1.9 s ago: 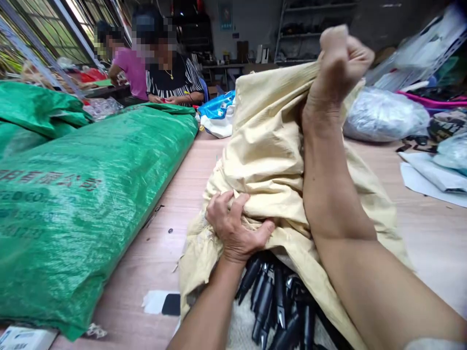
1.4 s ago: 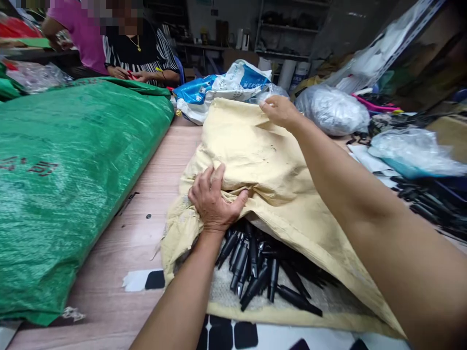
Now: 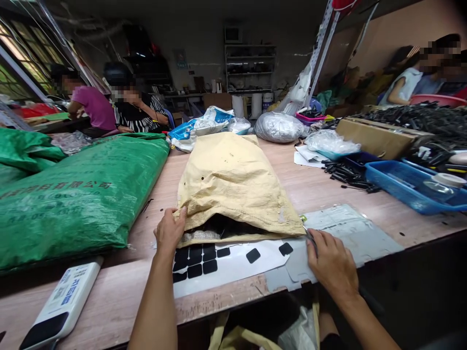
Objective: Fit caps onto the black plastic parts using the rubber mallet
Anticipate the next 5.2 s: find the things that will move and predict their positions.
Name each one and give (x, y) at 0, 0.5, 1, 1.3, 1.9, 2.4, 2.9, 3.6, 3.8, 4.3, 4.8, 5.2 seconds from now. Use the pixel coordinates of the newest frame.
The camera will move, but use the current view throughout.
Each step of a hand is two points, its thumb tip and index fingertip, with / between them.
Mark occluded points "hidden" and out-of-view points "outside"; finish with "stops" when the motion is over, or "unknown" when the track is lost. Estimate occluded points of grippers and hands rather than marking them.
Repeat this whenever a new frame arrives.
rubber mallet with black handle: (332, 262) (332, 262) (332, 262) (332, 262) (332, 262) (336, 261) (340, 259) (307, 288) (293, 300) (276, 300) (279, 295) (289, 290)
black plastic part: hidden hidden hidden hidden hidden (230, 238) (243, 264) stops
left hand: (184, 208)/(178, 211) (183, 216)/(180, 217) (224, 218)/(226, 204) (216, 202)/(217, 189) (223, 221)/(221, 215) (229, 243)/(227, 240) (241, 270)/(241, 262) stops
right hand: (312, 241)/(311, 230) (312, 241)/(311, 229) (274, 247)/(262, 241) (270, 204)/(271, 192) (251, 212)/(255, 218) (276, 232)/(274, 224) (323, 248)/(325, 247) unknown

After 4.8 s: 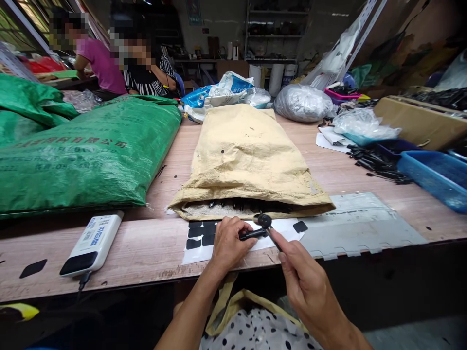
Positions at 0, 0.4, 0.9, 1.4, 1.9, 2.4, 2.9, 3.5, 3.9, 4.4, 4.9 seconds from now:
rubber mallet with black handle: (293, 264) (307, 261) (317, 255) (343, 247) (345, 247) (345, 247) (345, 247) (343, 248) (345, 249) (347, 248) (349, 248)
black plastic part: (252, 234) (254, 233) (252, 233) (254, 234) (259, 241) (260, 241) (258, 239) (255, 239) (273, 292) hidden hidden
left hand: (253, 238)/(252, 234) (253, 238)/(253, 234) (254, 237)/(252, 234) (255, 236)/(253, 235) (257, 242)/(259, 243) (255, 242)/(257, 242) (259, 244)/(259, 240) (259, 242)/(260, 242) (271, 298)/(272, 296) (278, 307)/(278, 294) (246, 187)/(248, 177)
right hand: (284, 260)/(271, 232) (295, 257)/(285, 228) (310, 250)/(299, 225) (321, 237)/(311, 225) (266, 246)/(263, 241) (266, 247)/(262, 240) (270, 244)/(267, 236) (311, 235)/(311, 232) stops

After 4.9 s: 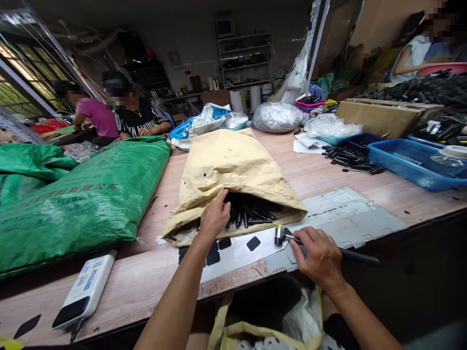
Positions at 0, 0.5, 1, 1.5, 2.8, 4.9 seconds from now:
rubber mallet with black handle: (325, 248) (324, 247) (324, 248) (304, 267) (321, 252) (326, 239)
black plastic part: hidden hidden (235, 235) (239, 250) (237, 248) hidden
left hand: (228, 205)/(230, 195) (235, 209)/(228, 209) (234, 239)/(235, 234) (242, 254)/(242, 247) (239, 250)/(242, 246) (267, 321)/(268, 318)
right hand: (294, 240)/(295, 238) (293, 240)/(294, 238) (294, 240)/(295, 238) (282, 254)/(275, 248) (296, 243)/(286, 235) (306, 234)/(305, 232)

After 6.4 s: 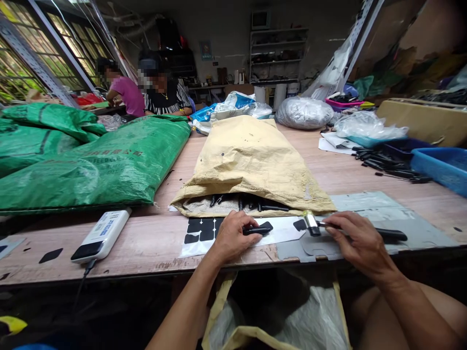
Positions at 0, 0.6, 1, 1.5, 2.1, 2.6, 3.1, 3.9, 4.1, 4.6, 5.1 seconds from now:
rubber mallet with black handle: (355, 230) (316, 230) (314, 228) (339, 220) (321, 224) (322, 223) (324, 224) (323, 225) (324, 225) (332, 218) (309, 226)
black plastic part: (255, 230) (256, 229) (255, 230) (256, 227) (251, 217) (258, 226) (289, 297) hidden hidden hidden hidden
black plastic part: hidden hidden hidden hidden hidden hidden hidden hidden (235, 203) (257, 228) (255, 230)
left hand: (259, 235)/(259, 229) (260, 236)/(257, 233) (259, 235)/(256, 234) (261, 231)/(260, 229) (251, 214)/(254, 226) (261, 232)/(258, 228) (290, 297)/(290, 293) (242, 199)/(237, 201) (238, 204)/(235, 204) (257, 233)/(256, 227) (259, 232)/(257, 231)
right hand: (331, 227)/(325, 222) (286, 226)/(271, 213) (286, 227)/(267, 217) (301, 216)/(290, 210) (300, 227)/(295, 229) (302, 230)/(294, 229) (302, 230)/(295, 229) (306, 232)/(295, 228) (305, 232)/(296, 229) (303, 213)/(291, 210) (284, 225)/(266, 219)

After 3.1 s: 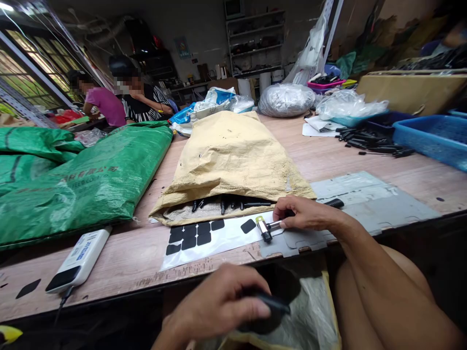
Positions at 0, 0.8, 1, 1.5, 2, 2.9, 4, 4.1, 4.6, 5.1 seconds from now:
rubber mallet with black handle: (302, 217) (302, 218) (302, 218) (303, 212) (281, 224) (300, 214) stops
black plastic part: hidden hidden (217, 207) (239, 230) (237, 232) (231, 223) (235, 231) (236, 230) (240, 232) (236, 232)
left hand: (267, 302)/(270, 295) (223, 201)/(220, 204) (219, 208)/(217, 207) (240, 235)/(238, 229) (241, 233)/(239, 232) (230, 225)/(232, 222) (233, 232)/(238, 231) (233, 232)/(237, 231) (235, 229)/(238, 234) (239, 233)/(239, 234)
right hand: (283, 226)/(277, 224) (287, 227)/(277, 224) (287, 227)/(278, 225) (277, 209)/(266, 207) (261, 224)/(242, 220) (284, 216)/(276, 219) (240, 235)/(243, 234) (239, 235)/(244, 235) (240, 241)/(247, 231) (242, 236)/(248, 235)

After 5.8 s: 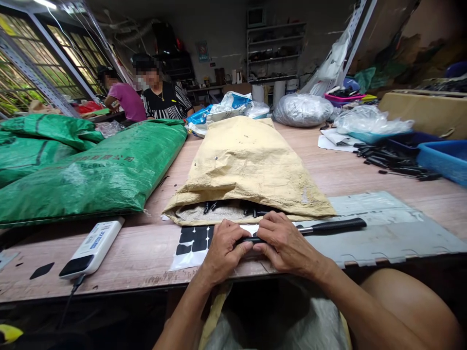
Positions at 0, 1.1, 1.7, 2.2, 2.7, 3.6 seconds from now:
black plastic part: (251, 240) (255, 240) (257, 240) (268, 310) hidden hidden
black plastic part: hidden hidden hidden hidden (243, 222) (253, 238)
left hand: (252, 243)/(253, 243) (250, 240)/(252, 242) (247, 232)/(250, 238) (249, 211)/(245, 211) (246, 225)/(238, 233) (254, 244)/(255, 236)
right hand: (255, 247)/(260, 246) (256, 253)/(262, 242) (260, 248)/(268, 244) (277, 323)/(277, 309) (308, 232)/(301, 226) (303, 225)/(296, 222)

